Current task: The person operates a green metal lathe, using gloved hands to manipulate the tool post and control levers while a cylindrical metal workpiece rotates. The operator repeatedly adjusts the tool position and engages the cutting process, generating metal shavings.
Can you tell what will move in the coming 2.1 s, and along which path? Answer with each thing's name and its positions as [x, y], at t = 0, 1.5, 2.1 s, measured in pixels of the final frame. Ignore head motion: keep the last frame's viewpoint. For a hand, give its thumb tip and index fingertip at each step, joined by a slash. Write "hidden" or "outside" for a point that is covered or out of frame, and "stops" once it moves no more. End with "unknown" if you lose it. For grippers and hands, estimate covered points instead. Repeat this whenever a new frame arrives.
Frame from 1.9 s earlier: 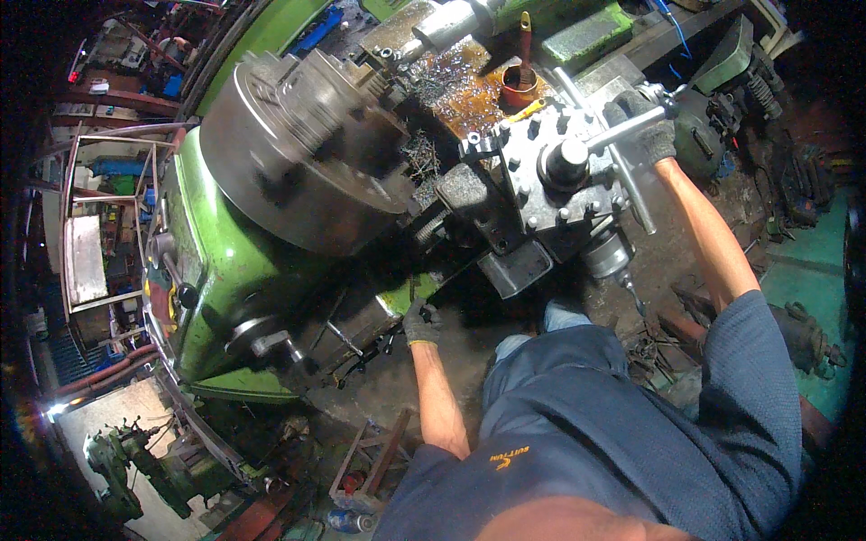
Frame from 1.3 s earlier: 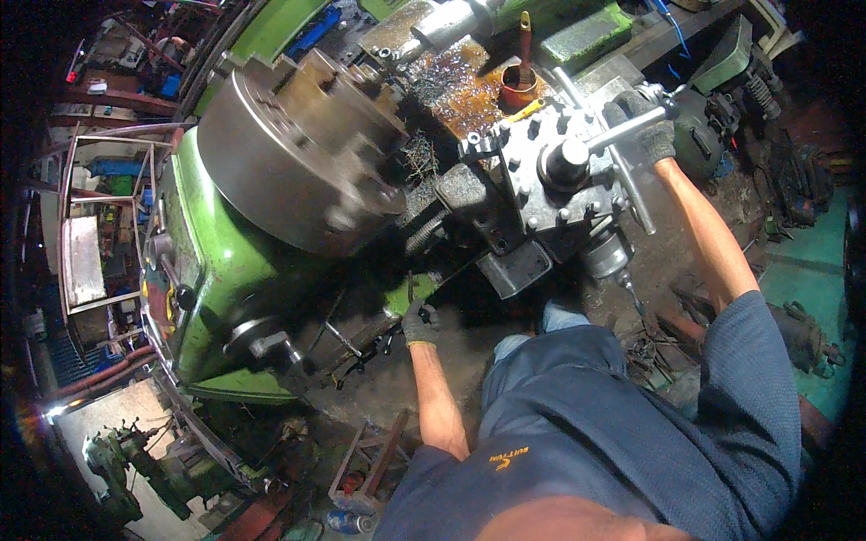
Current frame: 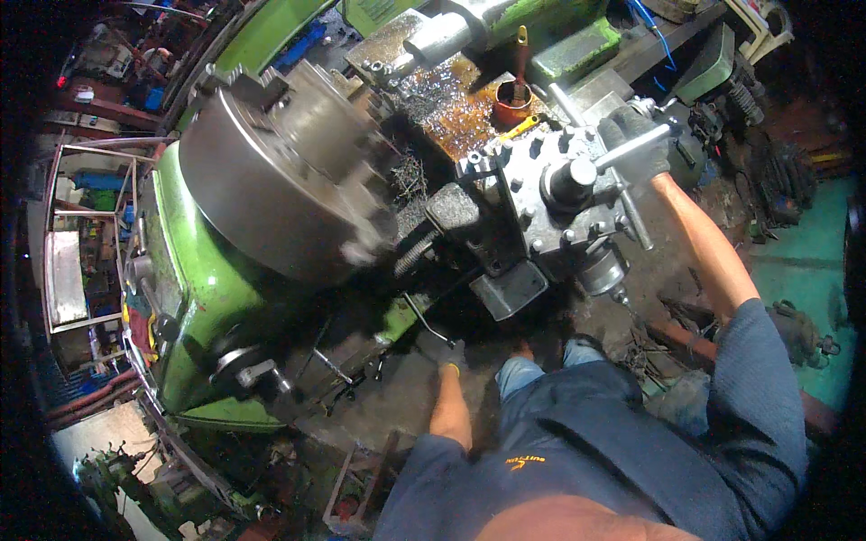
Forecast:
thin bent control lever with black knob: [425, 323] [559, 363] [559, 363]
square steel tool post with clamp handle: [564, 187] [530, 181] [532, 178]
left hand: [460, 339]/[454, 345] [593, 131]/[567, 146] [599, 127]/[574, 149]
right hand: [610, 134]/[606, 127] [587, 127]/[594, 127] [587, 128]/[592, 127]

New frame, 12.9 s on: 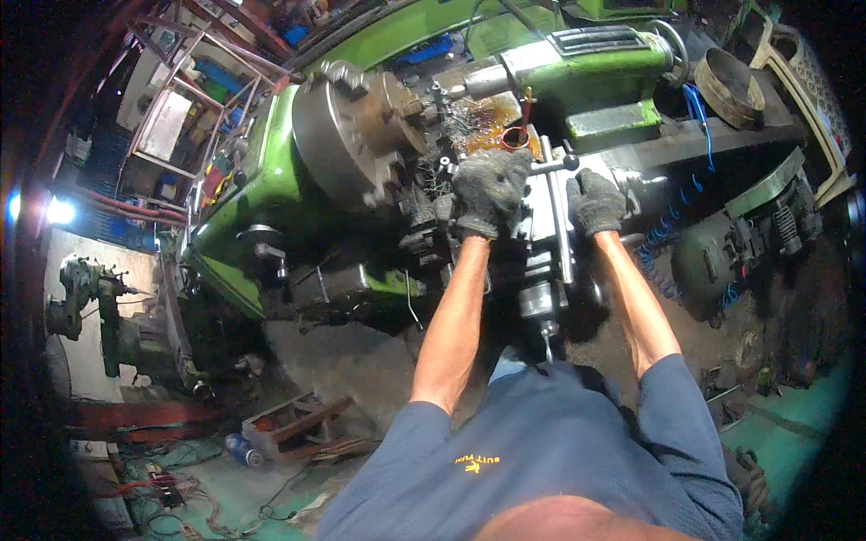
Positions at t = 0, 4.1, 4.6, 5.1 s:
right hand: [571, 181]/[582, 185] [575, 182]/[587, 185] [579, 188]/[585, 188] [687, 75]/[697, 71]

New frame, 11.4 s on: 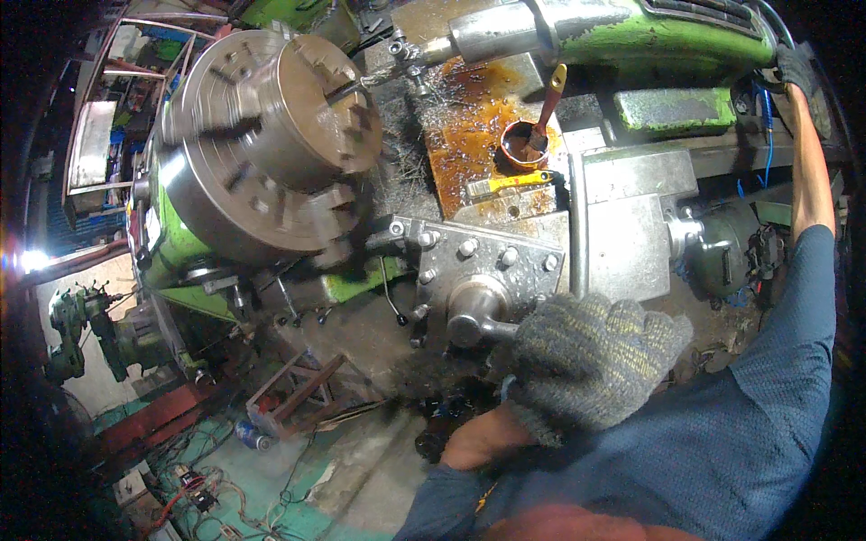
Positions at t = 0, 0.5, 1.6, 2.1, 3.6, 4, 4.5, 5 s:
square steel tool post with clamp handle: [479, 298] [485, 292] [543, 295] [556, 304] [496, 274] [525, 301] [488, 325] [481, 317]
tailstock handwheel: [777, 45] [787, 51] [750, 39] [771, 45] [790, 52] stops
blue air blow gun with coiled hose: [766, 107] [766, 107] [766, 107] [766, 107] [748, 104] [809, 160] [641, 32] [535, 25]
left hand: [642, 360]/[660, 329] [628, 350]/[635, 331] [592, 279]/[592, 286] [615, 280]/[605, 290] [571, 316]/[563, 328] [602, 287]/[593, 289] [615, 254]/[587, 265] [613, 254]/[588, 257]
right hand: [778, 39]/[780, 43] [781, 39]/[784, 45] [733, 91]/[735, 84] [788, 69]/[778, 64] [735, 99]/[735, 96] [794, 156]/[789, 145] [669, 75]/[647, 34] [566, 59]/[546, 15]

